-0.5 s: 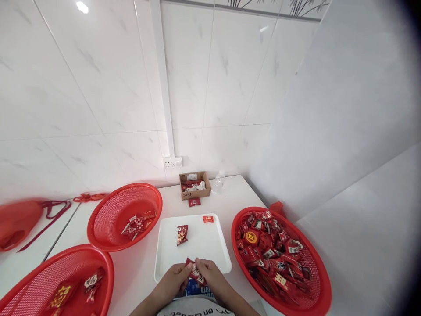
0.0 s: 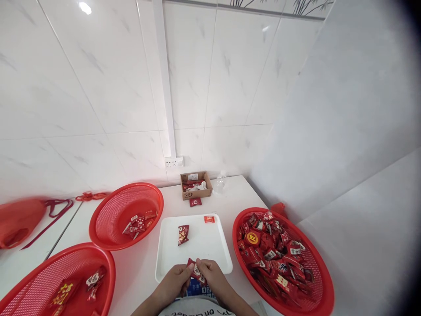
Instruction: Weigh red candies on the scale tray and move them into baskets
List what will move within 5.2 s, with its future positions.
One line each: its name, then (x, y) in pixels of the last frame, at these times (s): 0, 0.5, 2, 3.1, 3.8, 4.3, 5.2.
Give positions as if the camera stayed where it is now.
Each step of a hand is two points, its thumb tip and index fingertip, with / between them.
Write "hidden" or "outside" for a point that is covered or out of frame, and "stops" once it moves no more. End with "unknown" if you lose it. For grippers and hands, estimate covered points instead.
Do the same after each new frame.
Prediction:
red candy packet with white label: (196, 270) (197, 273) (195, 279) (194, 275) (195, 276) (196, 275) (195, 265)
left hand: (195, 262)/(187, 284) (195, 264)/(188, 286) (194, 268)/(190, 273) (194, 264)/(188, 271) (195, 264)/(190, 271) (198, 270)/(193, 280) (196, 264)/(196, 283)
right hand: (196, 258)/(201, 274) (196, 258)/(203, 272) (195, 273)/(197, 275) (194, 269)/(197, 272) (196, 266)/(199, 272) (197, 261)/(201, 271) (195, 262)/(190, 276)

